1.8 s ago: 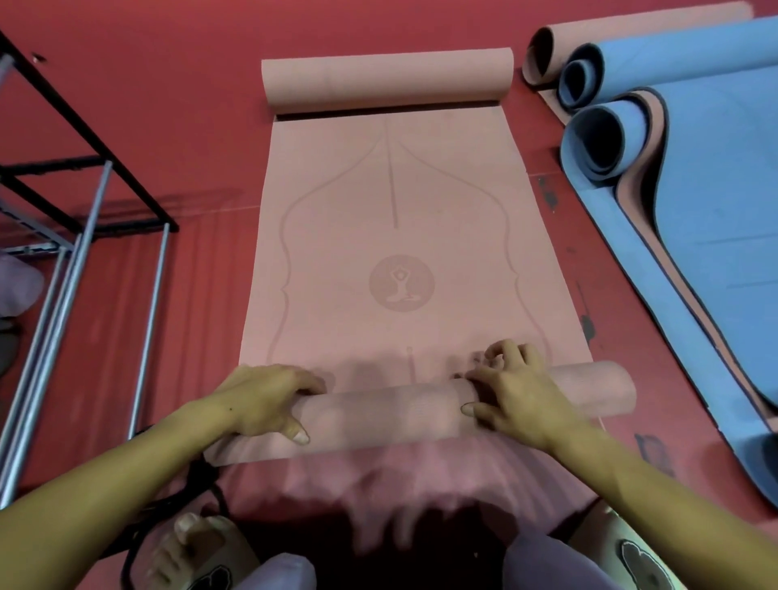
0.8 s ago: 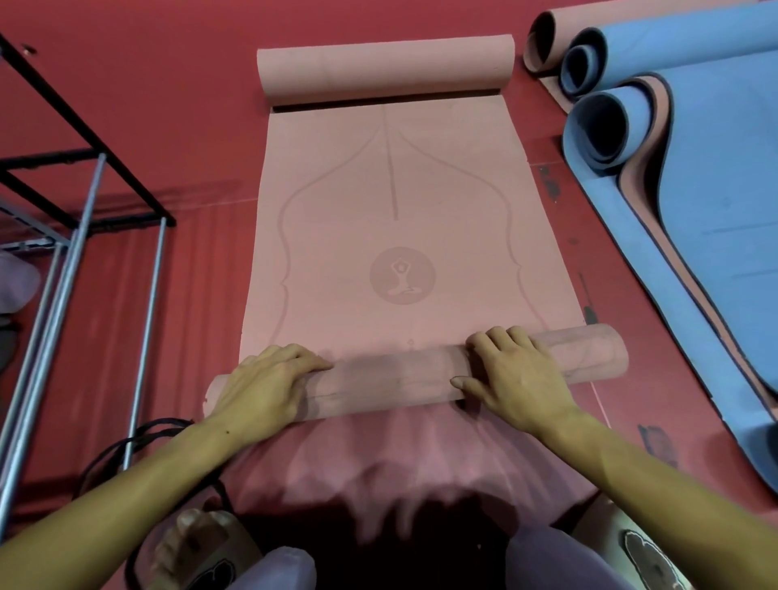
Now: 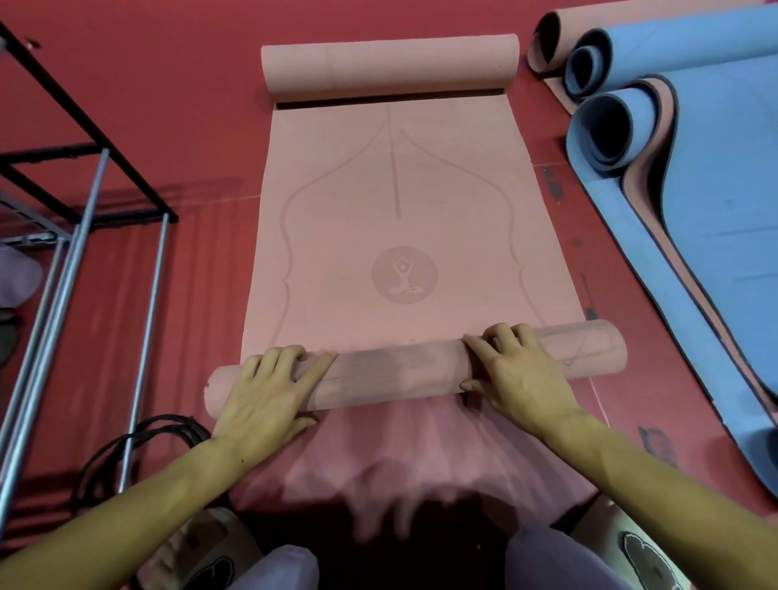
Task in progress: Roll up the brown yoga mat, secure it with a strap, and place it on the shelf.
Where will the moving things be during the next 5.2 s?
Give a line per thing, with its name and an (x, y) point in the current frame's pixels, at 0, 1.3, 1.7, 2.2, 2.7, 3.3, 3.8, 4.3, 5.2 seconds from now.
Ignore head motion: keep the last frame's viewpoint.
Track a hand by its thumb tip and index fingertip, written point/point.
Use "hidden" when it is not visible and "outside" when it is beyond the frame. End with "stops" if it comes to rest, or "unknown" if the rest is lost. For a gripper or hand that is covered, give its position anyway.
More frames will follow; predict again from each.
pinkish-brown yoga mat: (407, 280) (410, 307) (408, 310) (408, 306) (408, 304) (407, 301) (406, 299) (406, 291) (410, 319)
left hand: (312, 429)/(324, 353) (318, 445)/(328, 393) (314, 434)/(325, 384) (312, 394)/(327, 375) (341, 412)/(322, 371) (339, 416)/(315, 354) (334, 399)/(304, 350) (312, 408)/(301, 347) (309, 433)/(322, 362)
right hand: (464, 388)/(474, 339) (498, 409)/(510, 363) (497, 393)/(501, 355) (485, 359)/(482, 336) (480, 349)/(486, 326) (453, 391)/(477, 331) (453, 370)/(488, 313) (476, 365)/(486, 317) (486, 388)/(485, 340)

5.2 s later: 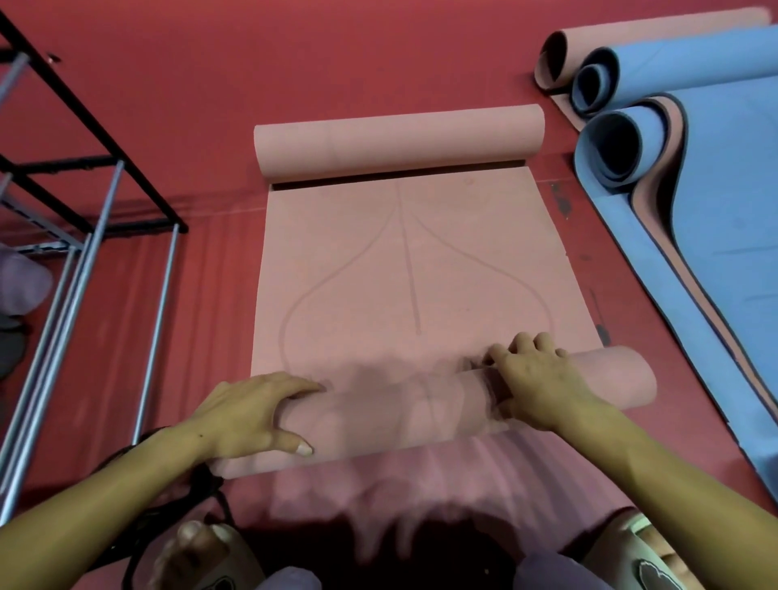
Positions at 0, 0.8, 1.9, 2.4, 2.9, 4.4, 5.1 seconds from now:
pinkish-brown yoga mat: (418, 335) (418, 330) (413, 303) (414, 306) (419, 341) (416, 334) (416, 324)
left hand: (315, 451)/(330, 377) (311, 412)/(363, 384) (345, 393)/(336, 335) (336, 399)/(326, 344) (325, 428)/(335, 370) (336, 380)/(344, 357) (342, 399)/(334, 344)
right hand: (495, 407)/(494, 357) (491, 363)/(468, 348) (460, 372)/(472, 316) (480, 371)/(484, 316) (479, 400)/(479, 345) (453, 361)/(472, 330) (461, 371)/(486, 325)

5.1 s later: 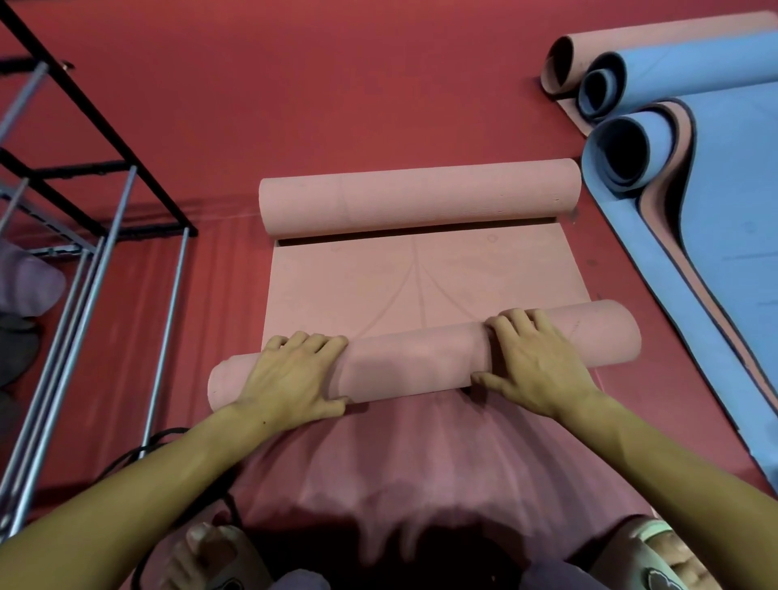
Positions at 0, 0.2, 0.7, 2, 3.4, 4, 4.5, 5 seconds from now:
pinkish-brown yoga mat: (423, 328) (422, 328) (420, 322) (434, 370) (429, 339) (425, 332) (433, 370) (432, 385)
left hand: (350, 402)/(341, 348) (348, 398)/(339, 345) (344, 396)/(332, 328) (329, 435)/(351, 362) (346, 379)/(347, 336) (337, 398)/(343, 320) (324, 441)/(354, 367) (316, 449)/(351, 367)
right hand: (468, 376)/(493, 330) (468, 371)/(487, 325) (468, 376)/(490, 312) (488, 419)/(487, 353) (475, 343)/(488, 330) (472, 377)/(483, 309) (478, 410)/(480, 348) (481, 414)/(474, 353)

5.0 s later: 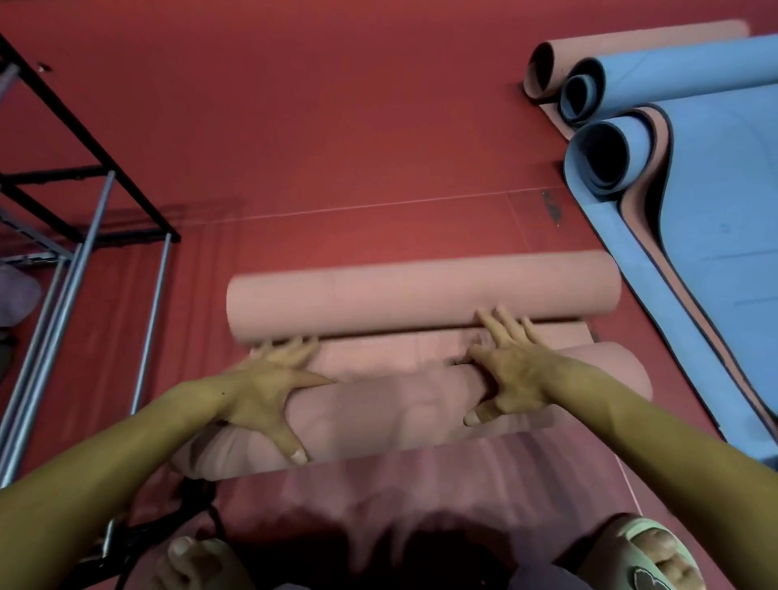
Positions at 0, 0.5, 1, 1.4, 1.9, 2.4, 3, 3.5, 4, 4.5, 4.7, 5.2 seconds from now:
pinkish-brown yoga mat: (419, 389) (415, 357) (414, 356) (412, 349) (410, 355) (418, 399) (423, 373) (418, 354) (415, 350) (413, 341) (413, 342) (415, 368)
left hand: (302, 457)/(337, 373) (329, 394)/(334, 337) (347, 413)/(345, 323) (354, 403)/(347, 326) (342, 427)/(341, 345) (326, 468)/(354, 371) (327, 408)/(346, 321) (335, 372)/(352, 332) (348, 412)/(343, 331) (353, 390)/(351, 323) (351, 387)/(352, 324) (343, 413)/(347, 356)
right hand: (468, 417)/(462, 356) (453, 353)/(455, 320) (445, 342)/(459, 326) (447, 334)/(453, 322) (459, 409)/(458, 326) (479, 461)/(453, 362) (469, 395)/(467, 315) (462, 349)/(454, 325) (459, 328)/(455, 317) (446, 352)/(457, 311) (456, 390)/(459, 308) (460, 411)/(455, 333)

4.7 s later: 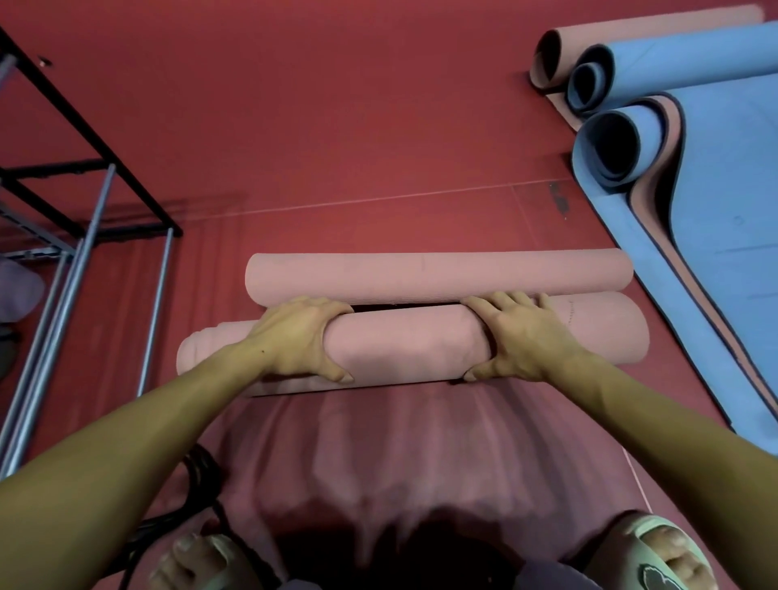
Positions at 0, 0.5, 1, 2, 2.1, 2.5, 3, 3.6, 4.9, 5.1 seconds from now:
pinkish-brown yoga mat: (418, 337) (421, 364) (427, 401) (419, 357) (419, 355) (418, 351) (416, 336) (416, 340) (418, 335) (413, 333)
left hand: (356, 383)/(356, 319) (348, 409)/(351, 351) (340, 437)/(363, 375) (353, 343)/(349, 334) (369, 375)/(346, 334) (353, 403)/(345, 333) (352, 371)/(341, 310) (340, 391)/(335, 320) (410, 387)/(400, 294) (413, 380)/(406, 298)
right hand: (463, 386)/(465, 303) (466, 407)/(461, 328) (470, 438)/(455, 353) (462, 318)/(450, 316) (462, 315)/(451, 312) (447, 372)/(455, 300) (444, 364)/(459, 291) (466, 383)/(477, 302) (489, 351)/(523, 347) (499, 363)/(550, 364)

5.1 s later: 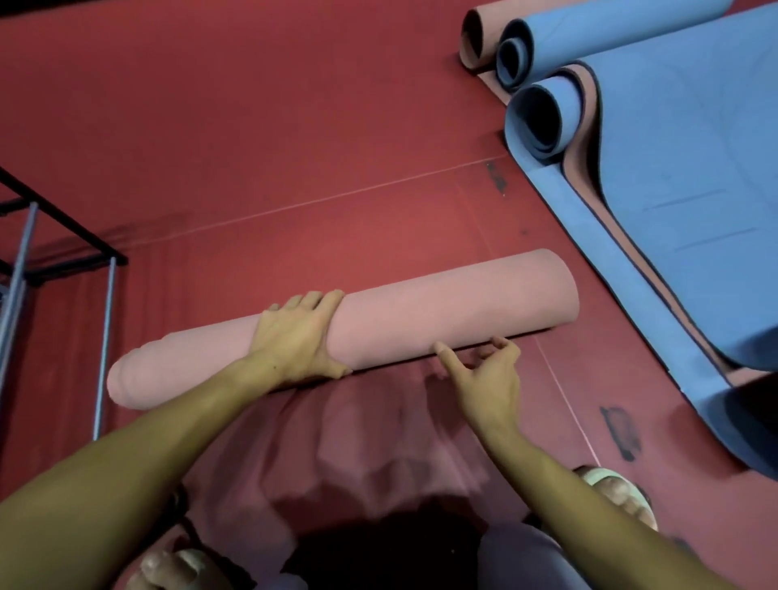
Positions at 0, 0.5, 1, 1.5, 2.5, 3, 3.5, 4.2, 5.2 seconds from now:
pinkish-brown yoga mat: (353, 328) (394, 200) hidden hidden hidden hidden (186, 254) (205, 349) (223, 331)
left hand: (356, 374)/(343, 295) (366, 315)/(311, 221) unknown
right hand: (437, 346)/(490, 340) (428, 175)/(489, 167) unknown

